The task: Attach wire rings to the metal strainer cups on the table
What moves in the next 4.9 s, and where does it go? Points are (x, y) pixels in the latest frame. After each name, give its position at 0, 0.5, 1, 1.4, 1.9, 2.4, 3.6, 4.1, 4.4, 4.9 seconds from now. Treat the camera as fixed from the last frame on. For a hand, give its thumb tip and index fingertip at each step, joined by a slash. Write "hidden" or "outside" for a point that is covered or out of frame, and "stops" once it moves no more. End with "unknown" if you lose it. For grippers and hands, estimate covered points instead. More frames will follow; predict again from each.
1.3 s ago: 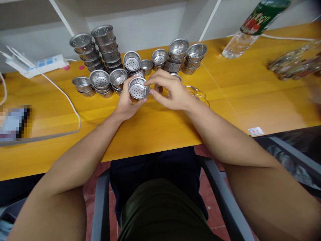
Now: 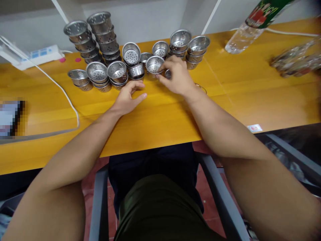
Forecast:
metal strainer cup: (155, 66) (152, 74) stops
metal strainer cup: (169, 74) (169, 74) (169, 74) (175, 77) (142, 85) (142, 86) (143, 85) (145, 88) (146, 89) (144, 92)
thin wire ring: hidden hidden hidden hidden hidden hidden (158, 75) (156, 83) (154, 85) (149, 89)
left hand: (145, 98)/(143, 89) (146, 98)/(144, 92) (145, 98)/(144, 90) (144, 97)/(143, 91) (150, 100)/(140, 74) (149, 98)/(141, 77) (152, 97)/(143, 73) (152, 100)/(144, 78) (153, 101)/(145, 79) (155, 109)/(147, 82)
right hand: (154, 79)/(157, 74) (151, 83)/(155, 78) (174, 71)/(178, 67) (173, 84)/(173, 71) (151, 98)/(145, 71) unknown

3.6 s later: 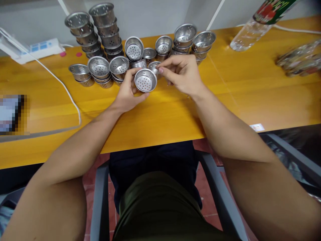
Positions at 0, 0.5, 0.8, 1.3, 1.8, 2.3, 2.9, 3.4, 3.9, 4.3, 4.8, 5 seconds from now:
metal strainer cup: (145, 81) (148, 84) (149, 85) (147, 88) (142, 87) (143, 87) (142, 87) (142, 86) (139, 82) (141, 83) stops
thin wire ring: (161, 71) (158, 80) (157, 81) (151, 85) (148, 89) (147, 89) (146, 90) (146, 88) (143, 85) hidden hidden hidden
left hand: (154, 94)/(145, 69) (154, 97)/(146, 74) (155, 98)/(147, 75) (157, 106)/(149, 78) (153, 100)/(147, 81) (153, 100)/(146, 78) (154, 100)/(146, 78) (153, 100)/(146, 77) (151, 95)/(143, 72) (150, 98)/(142, 72) (152, 99)/(143, 73) (152, 99)/(144, 73)
right hand: (149, 68)/(154, 70) (146, 80)/(149, 78) (146, 79)/(149, 79) (143, 85)/(144, 84) (148, 95)/(150, 88) (148, 96)/(151, 88) (147, 95)/(151, 88) (148, 90)/(148, 83) (147, 96)/(146, 87) (147, 97)/(146, 85) (148, 98)/(143, 92) (148, 97)/(145, 91)

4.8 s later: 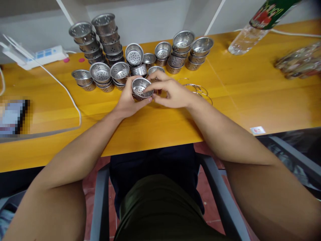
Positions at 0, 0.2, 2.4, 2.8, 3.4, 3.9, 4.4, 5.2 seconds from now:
metal strainer cup: (142, 88) (141, 89) (157, 65) stops
metal strainer cup: (81, 31) (81, 31) (80, 34) (77, 33) (70, 23) (62, 10) outside (153, 87)
metal strainer cup: (85, 40) (85, 40) (84, 43) (81, 43) (74, 34) (66, 24) (56, 12) (147, 92)
metal strainer cup: (89, 48) (89, 48) hidden (84, 49) (77, 42) (69, 35) (60, 25) (142, 96)
left hand: (152, 103)/(143, 77) (152, 103)/(144, 77) (91, 54)/(66, 35) (96, 56)/(77, 40) unknown
right hand: (148, 101)/(143, 96) (148, 100)/(145, 95) (160, 78)/(159, 67) (162, 78)/(159, 68) (163, 77)/(159, 67) (162, 76)/(159, 68) (164, 74)/(160, 66) (146, 91)/(145, 86)

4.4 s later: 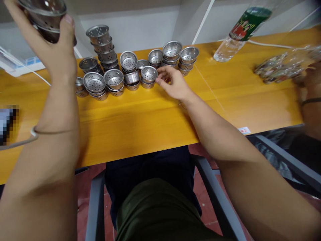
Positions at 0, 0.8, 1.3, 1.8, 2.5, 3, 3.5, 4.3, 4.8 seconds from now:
metal strainer cup: (44, 7) (146, 94) (145, 94) (146, 93) (144, 96) (144, 96) (157, 90) (157, 87) (158, 87)
metal strainer cup: (49, 22) (141, 98) (140, 98) (140, 98) (138, 101) (139, 100) (136, 92) stops
metal strainer cup: (53, 35) (136, 101) (135, 102) (134, 103) (134, 106) (134, 104) (131, 100) stops
left hand: (65, 33)/outside (150, 108)/(143, 96) (151, 109)/(144, 99) (151, 106)/(145, 98) (148, 108)/(144, 103) (149, 110)/(143, 100) (146, 103)/(136, 85) (143, 106)/(135, 89) (143, 107)/(134, 88)
right hand: (156, 81)/(152, 73) (139, 98)/(138, 92) (139, 98)/(140, 93) (142, 99)/(138, 90) (139, 100)/(136, 92) (140, 97)/(137, 92) (148, 100)/(147, 87) (150, 95)/(150, 82) (148, 86)/(149, 72)

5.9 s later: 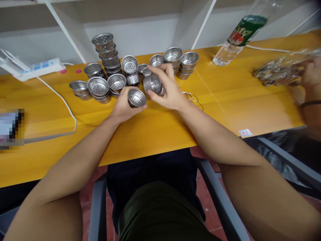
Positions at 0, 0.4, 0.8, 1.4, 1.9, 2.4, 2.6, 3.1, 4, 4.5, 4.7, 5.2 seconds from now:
metal strainer cup: (153, 84) (148, 86) (149, 92) stops
metal strainer cup: (136, 98) (135, 94) (136, 93) (136, 91) (135, 91) (135, 91) (135, 93) (132, 95) (136, 96) (140, 98) (142, 98) (139, 100)
thin wire ring: hidden hidden hidden hidden (175, 95) (174, 98) (173, 98) (159, 92) (151, 87) (149, 93) (148, 93) (147, 101)
left hand: (146, 107)/(136, 90) (146, 106)/(131, 85) (148, 104)/(134, 85) (147, 103)/(133, 82) (146, 102)/(132, 83) (146, 105)/(131, 83) (145, 107)/(132, 84) (145, 111)/(129, 84) (150, 111)/(135, 84) (152, 112)/(139, 87) (154, 115)/(141, 87) (150, 110)/(141, 92)
right hand: (143, 95)/(143, 67) (139, 100)/(140, 75) (142, 102)/(139, 83) (155, 83)/(155, 78) (177, 99)/(177, 99) (176, 101)/(175, 102) (176, 101)/(176, 103) (157, 98)/(159, 92) (146, 82)/(143, 81) (141, 90)/(140, 89) (142, 91)/(141, 89) (145, 105)/(146, 100)

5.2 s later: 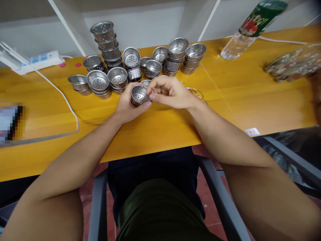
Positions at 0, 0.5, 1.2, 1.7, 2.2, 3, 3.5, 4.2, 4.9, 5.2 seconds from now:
metal strainer cup: (146, 84) (146, 84) (146, 84) (146, 84) (146, 84) (147, 88) (148, 94) (147, 97) (147, 94) (146, 93)
metal strainer cup: (140, 96) (140, 97) (140, 96) (139, 94) (140, 94) (200, 73) (196, 76) (197, 77) (191, 76) hidden
left hand: (151, 107)/(142, 88) (155, 111)/(143, 88) (154, 109)/(142, 87) (152, 105)/(139, 84) (153, 106)/(139, 84) (146, 105)/(145, 92) (145, 106)/(147, 97) (145, 107)/(146, 93) (148, 103)/(142, 99) (152, 105)/(140, 78)
right hand: (147, 101)/(148, 96) (147, 109)/(150, 98) (147, 108)/(150, 98) (150, 92)/(146, 88) (152, 102)/(144, 101) (204, 67)/(205, 77) (199, 73)/(201, 82) (200, 74)/(197, 76) (186, 86)/(185, 85) (189, 82)/(183, 80)

